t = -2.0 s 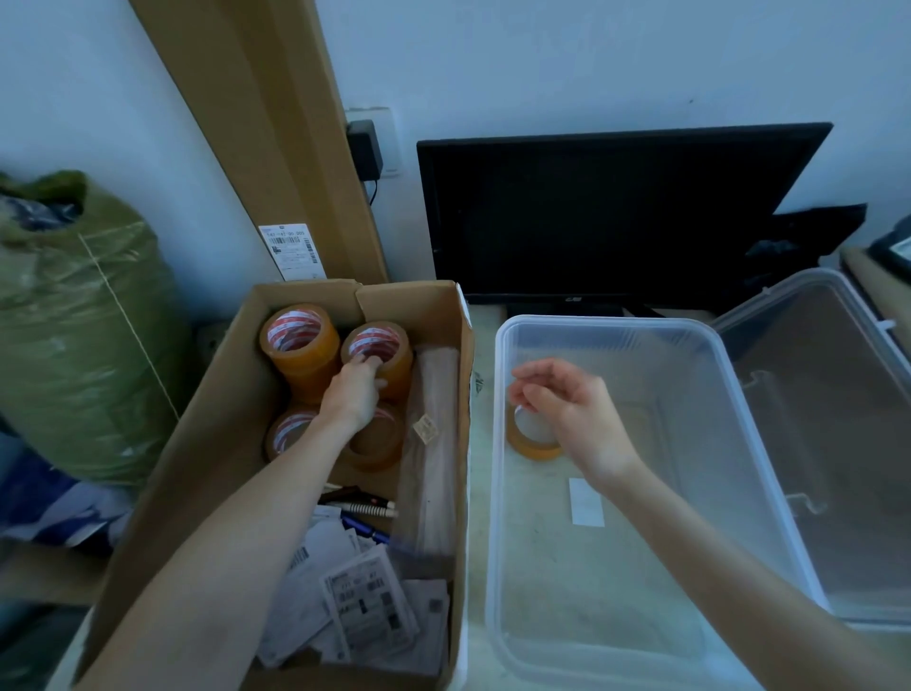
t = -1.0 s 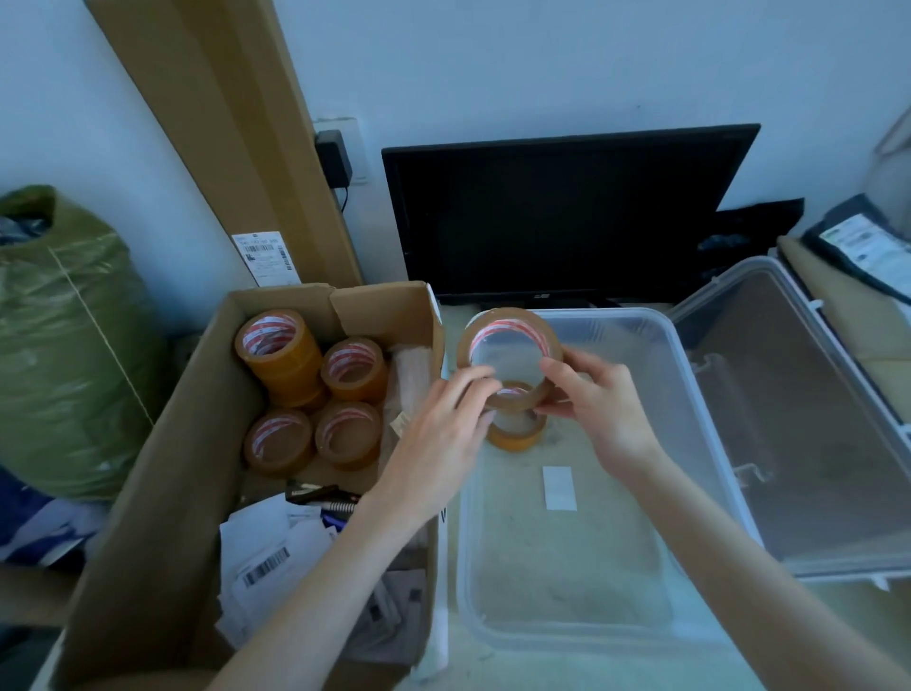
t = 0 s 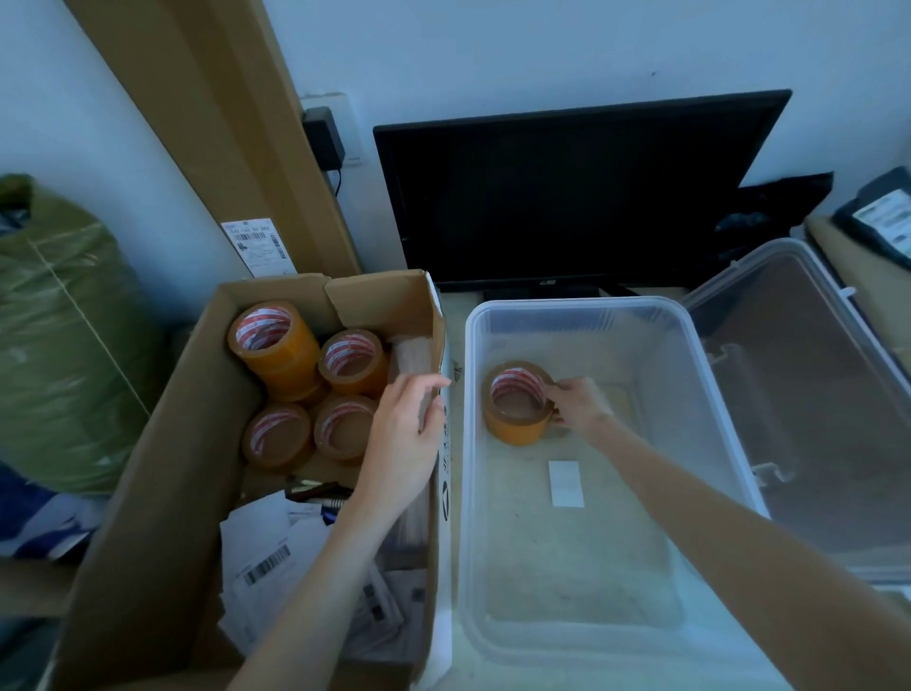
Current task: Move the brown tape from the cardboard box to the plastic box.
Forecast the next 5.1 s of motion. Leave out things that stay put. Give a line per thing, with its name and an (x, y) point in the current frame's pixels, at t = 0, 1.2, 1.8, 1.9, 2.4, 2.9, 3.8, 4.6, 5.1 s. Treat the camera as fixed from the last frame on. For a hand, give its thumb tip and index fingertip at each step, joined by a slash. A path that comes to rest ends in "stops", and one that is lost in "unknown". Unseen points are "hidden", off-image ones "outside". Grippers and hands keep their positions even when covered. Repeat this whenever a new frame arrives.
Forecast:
brown tape roll: (518, 398) (513, 422) stops
brown tape roll: (353, 360) (350, 360) (348, 352) (351, 345) (458, 375) (517, 397) (518, 389) (506, 397) (506, 397)
left hand: (440, 398)/(451, 379) (356, 387)/(356, 363) (343, 374)/(348, 355) (348, 372)/(354, 352) (410, 441)/(442, 405) (472, 443)/(492, 424) (431, 422)/(447, 405) (362, 400)/(374, 387) (342, 456)/(353, 438)
right hand: (541, 391)/(544, 409) (503, 368)/(491, 360) (510, 370)/(499, 363) (512, 368)/(501, 361) (523, 375)/(521, 357) (550, 392)/(551, 375) (547, 374)/(543, 390) (536, 366)/(520, 363) (500, 407)/(485, 400)

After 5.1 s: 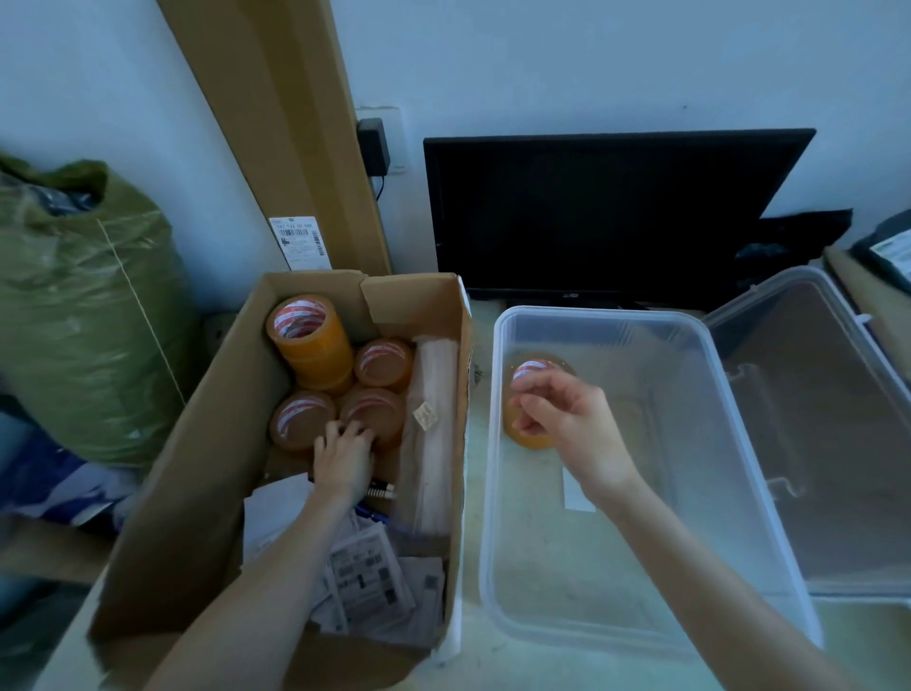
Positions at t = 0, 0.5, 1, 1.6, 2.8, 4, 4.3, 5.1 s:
brown tape roll: (372, 417) (366, 410) (418, 401) (435, 373) (518, 370) (545, 376) (564, 395) (564, 395)
brown tape roll: (303, 323) (303, 323) (303, 323) (299, 321) (418, 331) (461, 387) (472, 383) (551, 353)
left hand: (365, 445)/(375, 429) (339, 444)/(359, 409) (373, 457)/(409, 425) (349, 358)/(343, 320) (410, 384)/(413, 354) (460, 448)/(466, 407) (462, 443)/(478, 404) (490, 393)/(500, 370)
right hand: (527, 401)/(515, 392) (516, 413)/(503, 404) (458, 389)/(465, 374) (484, 363)/(490, 356) (565, 366)/(560, 360) (566, 351)/(562, 351) (573, 343)/(576, 332) (584, 335)/(574, 342)

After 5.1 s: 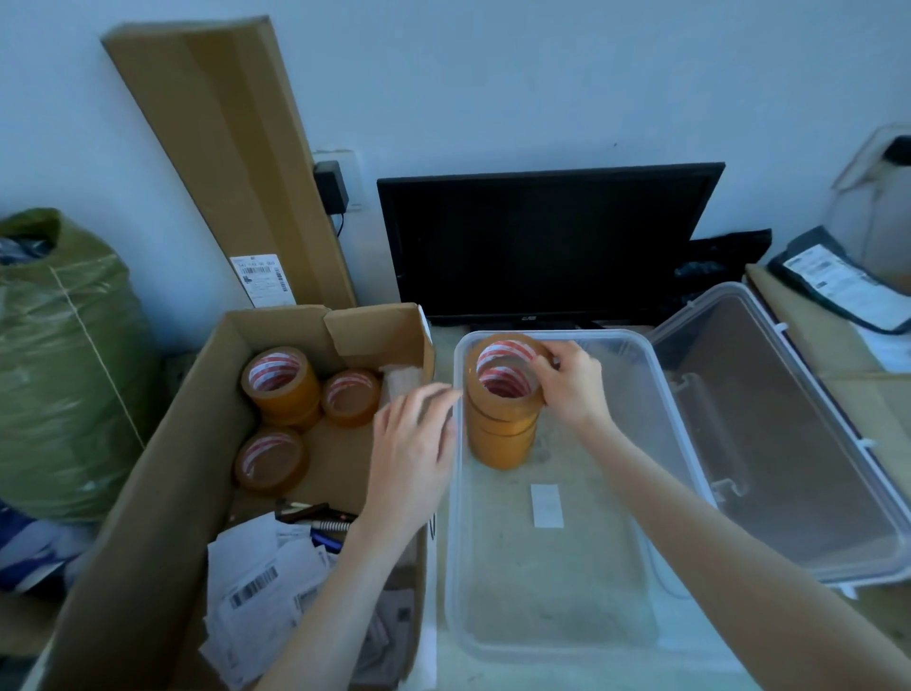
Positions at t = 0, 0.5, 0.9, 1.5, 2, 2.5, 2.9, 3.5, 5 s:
brown tape roll: (279, 379) (279, 379) (279, 379) (276, 373) (285, 375) (372, 403) (412, 412) (429, 424) (507, 497)
brown tape roll: (270, 460) (270, 460) (270, 460) (270, 460) (270, 460) (270, 460) (270, 460) (271, 454) (418, 425)
left hand: (448, 417)/(457, 394) (415, 418)/(424, 400) (407, 411)/(415, 392) (290, 401)/(279, 375) (282, 402)/(286, 380) (357, 470)/(370, 440) (352, 450)/(367, 425) (293, 471)/(292, 469) (410, 482)/(414, 444)
right hand: (537, 355)/(528, 363) (528, 360)/(521, 360) (522, 345)/(522, 327) (424, 390)/(408, 382) (435, 379)/(422, 371) (405, 386)/(407, 381) (441, 400)/(438, 389) (461, 410)/(451, 402) (525, 473)/(531, 483)

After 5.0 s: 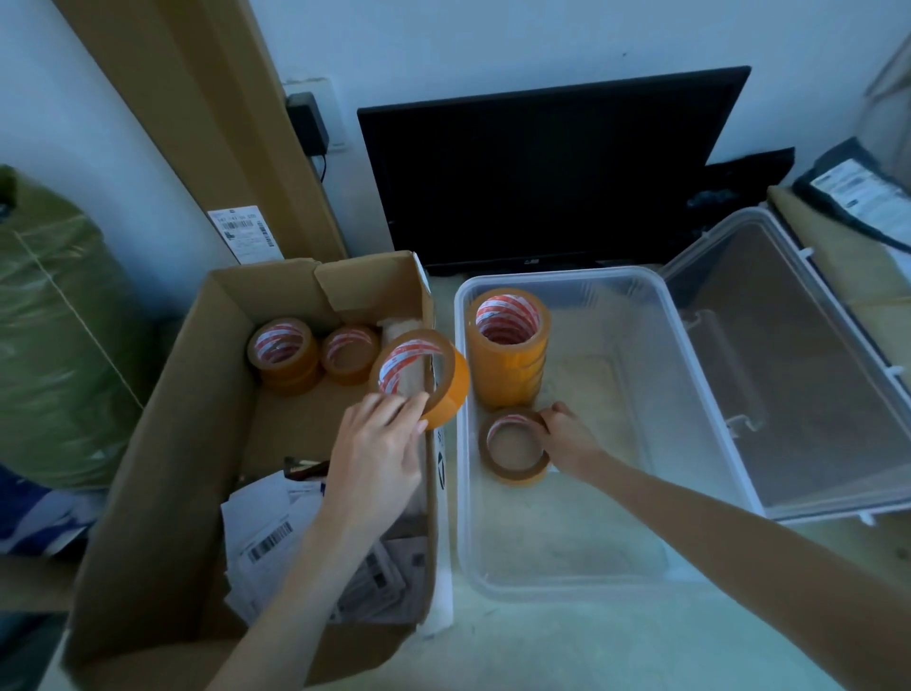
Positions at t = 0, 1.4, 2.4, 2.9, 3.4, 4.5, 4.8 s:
brown tape roll: (515, 445) (517, 477) stops
brown tape roll: (420, 378) (524, 436) (515, 448) stops
brown tape roll: (350, 352) (350, 352) (350, 352) (351, 349) (348, 358) (452, 358) (438, 355)
left hand: (415, 435)/(417, 397) (433, 414)/(446, 387) (416, 404)/(426, 389) (348, 371)/(345, 350) (352, 379)/(353, 366) (364, 378)/(378, 360) (306, 359)/(308, 343)
right hand: (532, 420)/(539, 430) (551, 414)/(552, 430) (544, 377)/(536, 383) (484, 350)/(473, 348) (469, 352)/(457, 352) (476, 343)/(472, 350) (461, 341)/(458, 347)

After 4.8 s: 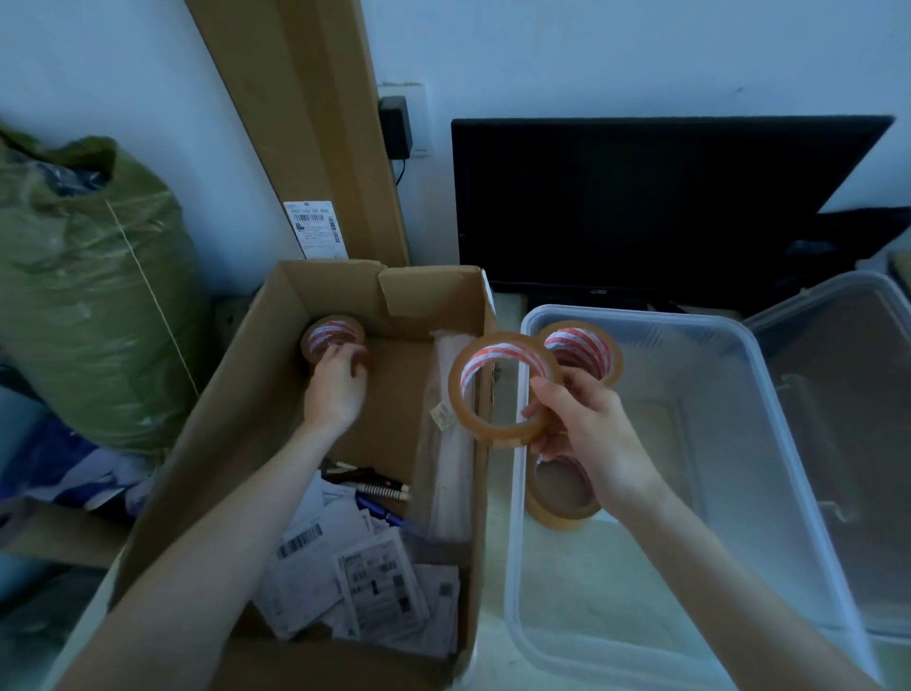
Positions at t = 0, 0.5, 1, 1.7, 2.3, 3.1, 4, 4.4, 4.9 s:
brown tape roll: (505, 388) (496, 393) (544, 409) (576, 475) (571, 471) (567, 503) stops
brown tape roll: (332, 341) (334, 347) (385, 336) (497, 434) (506, 429) (589, 453) (573, 472) stops
brown tape roll: (349, 378) (349, 378) (349, 378) (349, 378) (349, 378) (349, 378) (349, 378) (341, 359) (347, 382)
left hand: (359, 363)/(363, 346) (338, 373)/(340, 357) (377, 353)/(375, 325) (481, 481)/(492, 456) (491, 478)/(508, 461) (556, 486)/(564, 452) (451, 413)/(456, 396) (356, 393)/(347, 366) (354, 400)/(350, 395)
right hand: (533, 377)/(528, 382) (527, 383)/(519, 384) (574, 399)/(564, 404) (598, 450)/(592, 464) (587, 446)/(586, 443) (622, 445)/(609, 443) (604, 401)/(594, 390) (529, 380)/(519, 370) (519, 374)/(508, 368)

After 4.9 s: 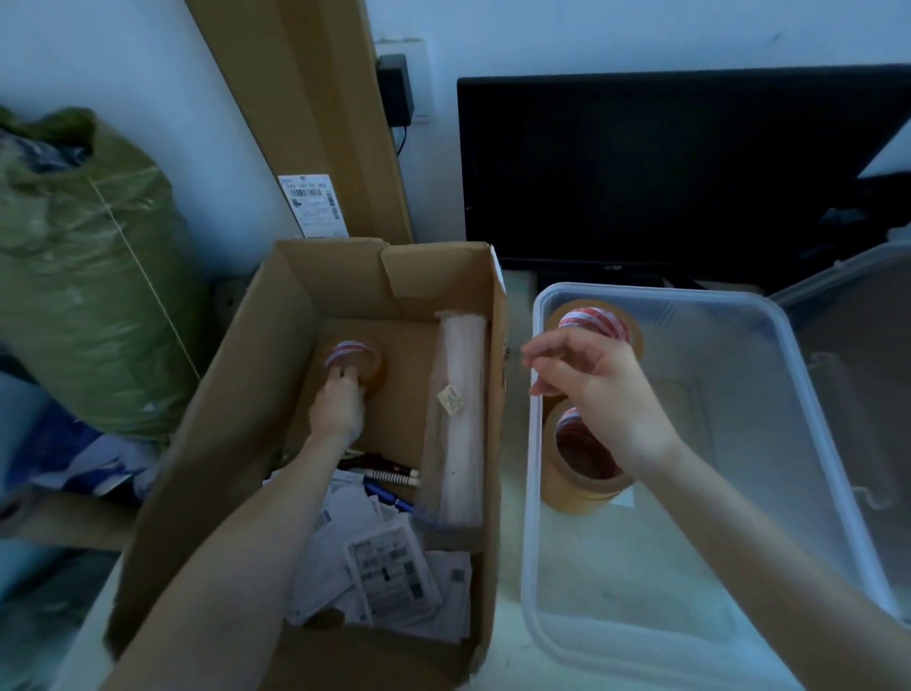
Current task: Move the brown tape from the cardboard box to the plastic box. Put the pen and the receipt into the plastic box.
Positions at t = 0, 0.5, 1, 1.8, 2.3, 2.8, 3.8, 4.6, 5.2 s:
brown tape roll: (352, 366) (450, 310) (613, 425) (614, 442) (622, 457) stops
long clear plastic packet: (458, 419) (458, 419) (458, 419) (458, 419) (458, 419) (460, 434) (686, 473) (740, 507) (721, 515)
left hand: (360, 384)/(354, 379) (439, 349)/(441, 327) (563, 459)/(575, 438) (573, 476)/(591, 454) (499, 421)/(506, 400) (445, 433)/(436, 441) (595, 397)/(626, 395) (591, 455)/(590, 411) (586, 457)/(586, 423)
right hand: (534, 359)/(524, 353) (591, 356)/(582, 348) (642, 391)/(637, 381) (641, 425)/(636, 408) (666, 427)/(657, 407) (620, 415)/(616, 403) (661, 366)/(631, 350) (715, 466)/(725, 431) (692, 471)/(685, 405)

